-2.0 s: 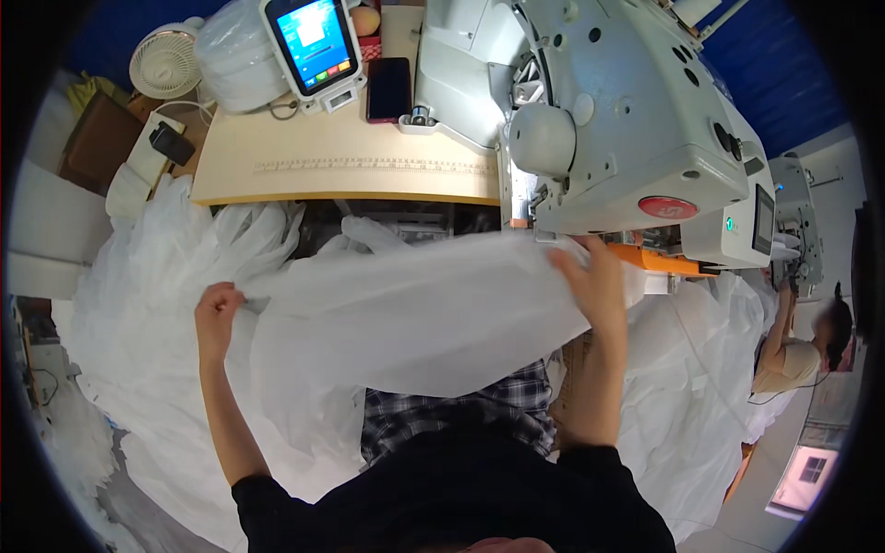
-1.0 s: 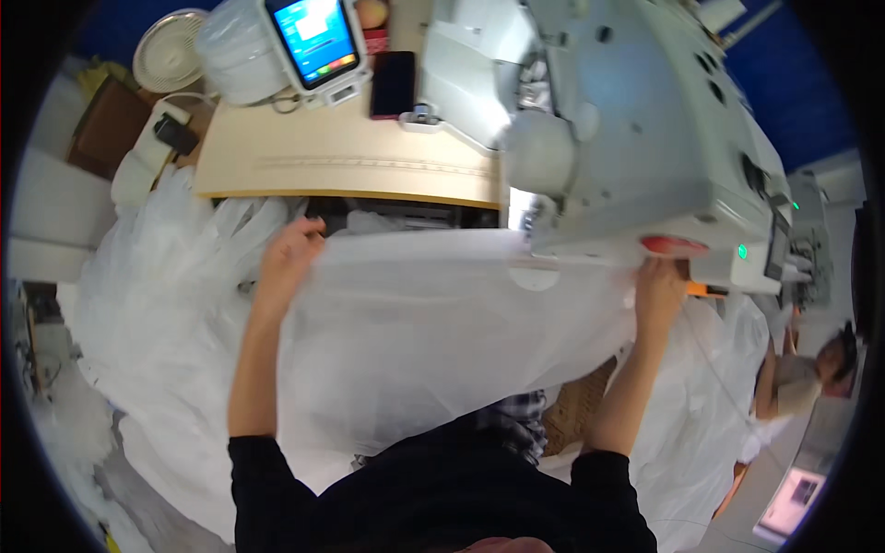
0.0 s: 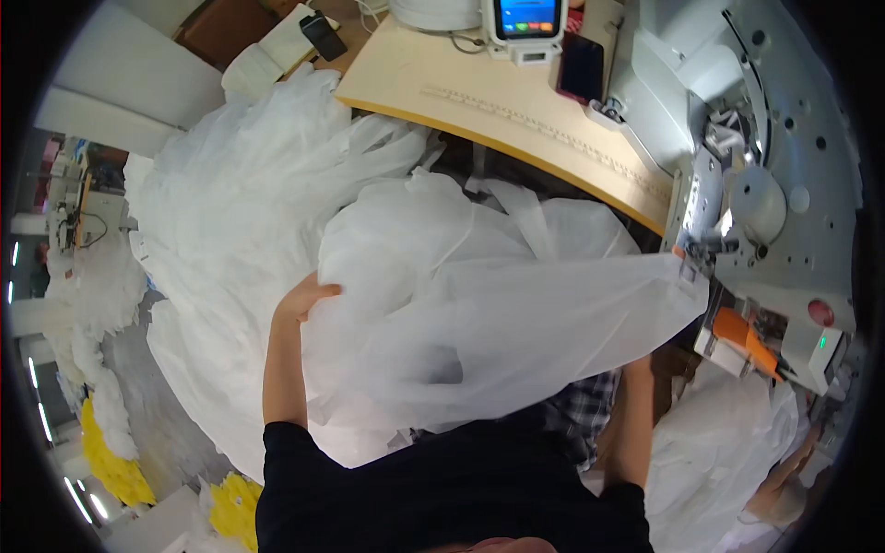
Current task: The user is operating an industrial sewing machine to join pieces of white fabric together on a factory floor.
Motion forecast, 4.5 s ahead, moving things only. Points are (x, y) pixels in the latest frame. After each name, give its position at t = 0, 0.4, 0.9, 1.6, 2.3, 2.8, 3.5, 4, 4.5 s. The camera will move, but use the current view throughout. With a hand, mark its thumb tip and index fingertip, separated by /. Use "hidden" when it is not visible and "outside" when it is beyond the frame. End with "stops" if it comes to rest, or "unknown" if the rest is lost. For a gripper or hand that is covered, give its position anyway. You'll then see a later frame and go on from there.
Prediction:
white fabric piece: (532, 325) (539, 409) (717, 481) hidden hidden hidden hidden hidden hidden
white fabric piece: (380, 249) (332, 257) (322, 356) (457, 359) (406, 361) (544, 366) (548, 339) (536, 317) (490, 311)
left hand: (329, 280)/(333, 266) (242, 281)/(231, 246) (259, 479)/(254, 461) (403, 370)/(409, 350) (335, 314)/(343, 307) (546, 299)/(561, 280) (399, 214)/(409, 194) (376, 266)/(373, 263) (273, 205)/(271, 204)
right hand: (627, 333)/(642, 312) (593, 496)/(600, 491) (424, 261)/(413, 204) (533, 368)/(535, 329) (502, 299)/(503, 292) (650, 334)/(657, 321) (697, 306)/(697, 305) (706, 289)/(698, 294) (694, 302)/(698, 299)

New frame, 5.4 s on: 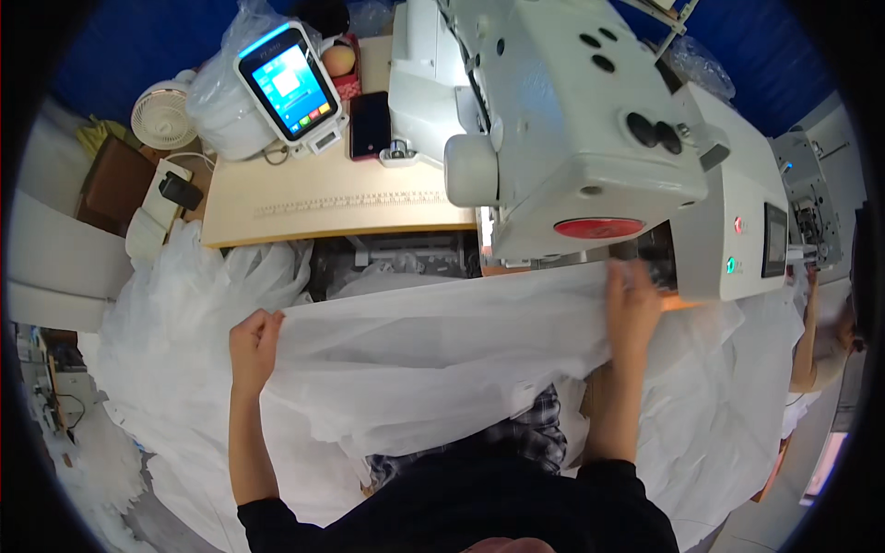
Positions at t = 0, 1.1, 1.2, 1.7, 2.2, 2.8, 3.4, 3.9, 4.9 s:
white fabric piece: (436, 353) (332, 378) (330, 378) (403, 375) (432, 361) (411, 354) (383, 361) (425, 359) (450, 341)
left hand: (280, 318)/(275, 330) (184, 368)/(186, 366) (181, 357)/(182, 359) (219, 306)/(219, 309) (269, 317)/(260, 336) (257, 366)/(259, 368) (210, 342)/(209, 328) (274, 311)/(270, 312) (175, 307)/(158, 306)
right hand: (613, 255)/(620, 266) (557, 271)/(579, 248) (553, 270)/(583, 245) (606, 306)/(617, 310) (636, 259)/(641, 270) (638, 251)/(662, 234) (541, 268)/(556, 263) (604, 281)/(614, 287) (660, 243)/(659, 243)

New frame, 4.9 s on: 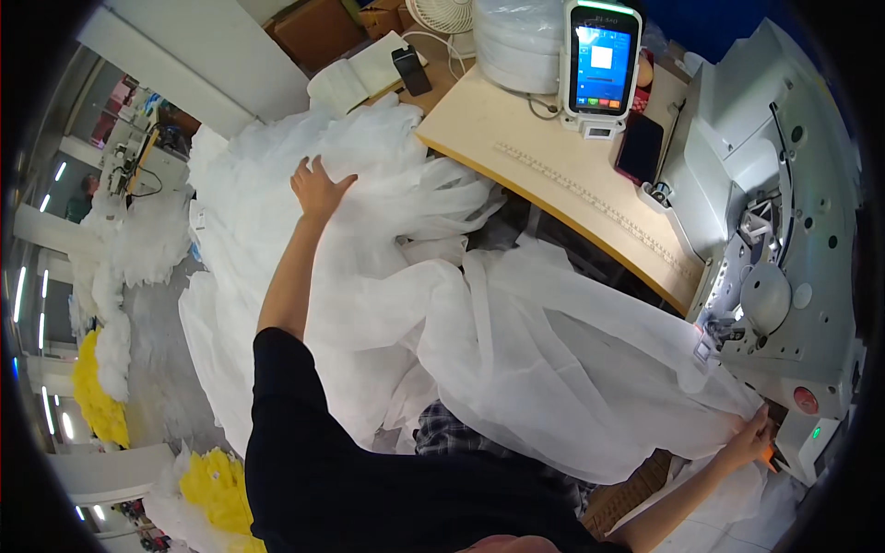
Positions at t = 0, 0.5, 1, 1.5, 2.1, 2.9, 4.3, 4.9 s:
white fabric piece: (560, 366) (546, 359) (633, 454) outside hidden hidden hidden hidden
white fabric piece: (353, 249) (396, 266) (403, 365) (502, 372) (580, 409) (555, 356) (572, 385) (612, 374)
left hand: (348, 168)/(330, 156) (404, 204)/(398, 215) (462, 300)/(458, 297) (490, 333)/(496, 316) (503, 336)/(504, 337) (484, 234)/(486, 224) (461, 233)/(452, 242) (533, 253)/(517, 261)
right hand: (765, 412)/(761, 410) (602, 424)/(627, 399) (610, 517)/(614, 512) (594, 400)/(598, 393) (710, 439)/(726, 424) (704, 365)/(713, 362) (705, 436)/(709, 441) (753, 401)/(758, 410)

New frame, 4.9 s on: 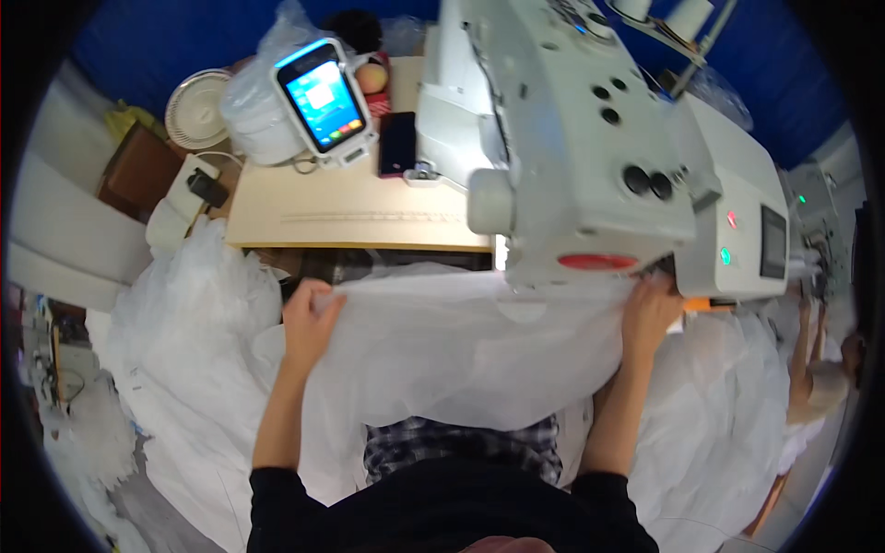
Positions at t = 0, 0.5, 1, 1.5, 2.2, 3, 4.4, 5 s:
white fabric piece: (463, 346) (332, 378) (280, 405) (402, 387) (434, 337) (286, 378) (394, 375) (452, 348)
left hand: (333, 291)/(325, 305) (271, 360)/(273, 354) (223, 352)/(226, 346) (261, 309)/(264, 311) (288, 288)/(288, 295) (241, 339)/(242, 337) (322, 322)/(323, 321) (327, 372)/(303, 346)
right hand: (642, 277)/(656, 279) (603, 303)/(620, 284) (542, 303)/(568, 279) (616, 320)/(628, 321) (650, 270)/(657, 269) (552, 299)/(576, 288) (661, 265)/(672, 255) (577, 346)/(590, 331)

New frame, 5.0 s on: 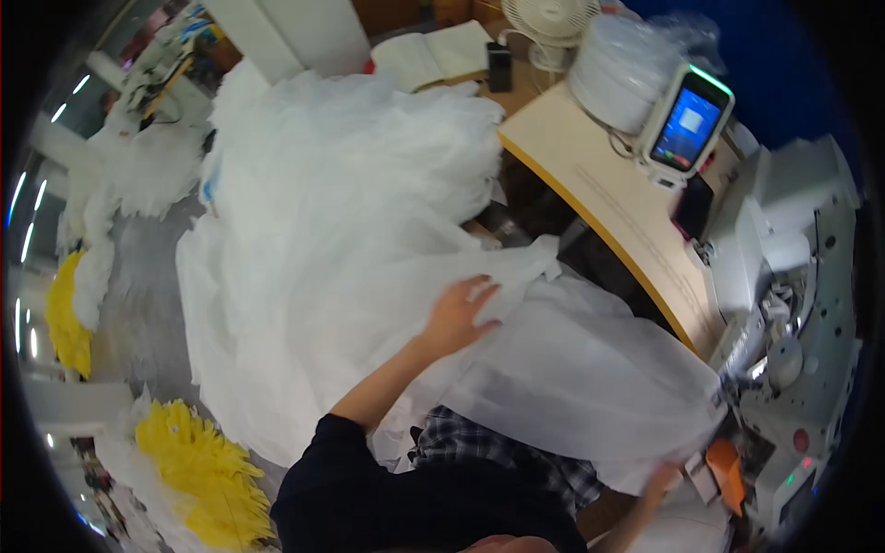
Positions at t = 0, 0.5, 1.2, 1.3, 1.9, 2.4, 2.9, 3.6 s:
white fabric piece: (581, 380) (567, 460) outside outside hidden hidden hidden hidden
white fabric piece: (401, 290) (411, 317) (439, 375) (455, 383) (637, 455) (612, 426) (612, 407) (599, 402)
left hand: (491, 321)/(494, 283) (391, 241)/(385, 236) (367, 384)/(367, 380) (370, 301)/(375, 291) (566, 392)/(561, 392) (525, 273)/(526, 272) (491, 249)/(494, 241) (399, 248)/(404, 231)
right hand: (653, 454)/(665, 451) (599, 534)/(612, 531) (455, 308)/(452, 263) (557, 342)/(569, 313) (724, 468)/(733, 458) (707, 431)/(701, 435) (716, 419)/(706, 422) (701, 425)/(711, 419)

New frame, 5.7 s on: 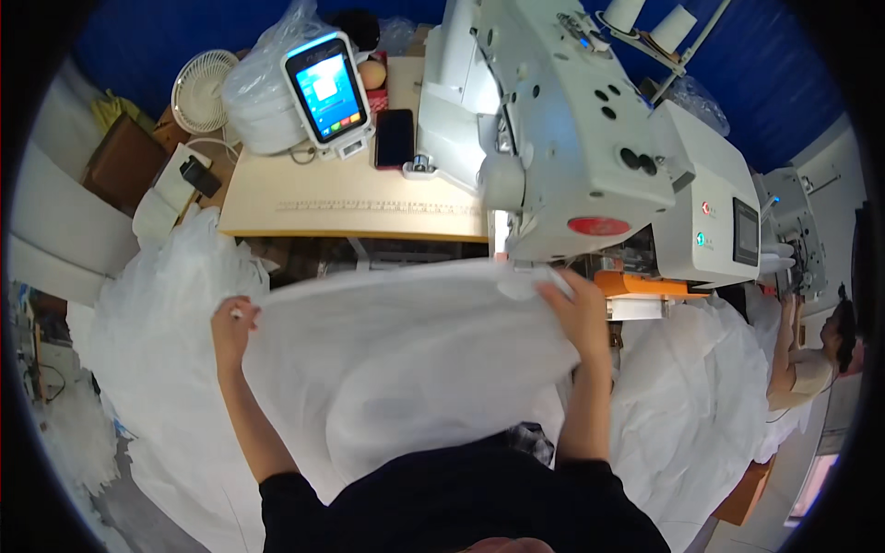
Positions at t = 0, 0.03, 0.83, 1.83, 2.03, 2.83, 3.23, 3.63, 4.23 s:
white fabric piece: (408, 359) (415, 357) (452, 357) (400, 367) (402, 358) (429, 353) (418, 359) (451, 354) (451, 373)
white fabric piece: hidden hidden hidden hidden hidden hidden hidden (198, 354) (277, 387)
left hand: (245, 315)/(243, 309) (253, 315)/(252, 310) (298, 288)/(286, 300) (228, 354)/(231, 352) (223, 305)/(225, 301) (288, 291)/(286, 298) (324, 295)/(326, 289) (246, 283)/(244, 280) (302, 362)/(280, 331)
right hand: (555, 297)/(566, 285) (561, 298)/(570, 288) (622, 276)/(625, 290) (552, 276)/(567, 264) (519, 282)/(542, 267) (592, 272)/(603, 278) (628, 258)/(639, 261) (650, 282)/(646, 280) (575, 368)/(579, 351)

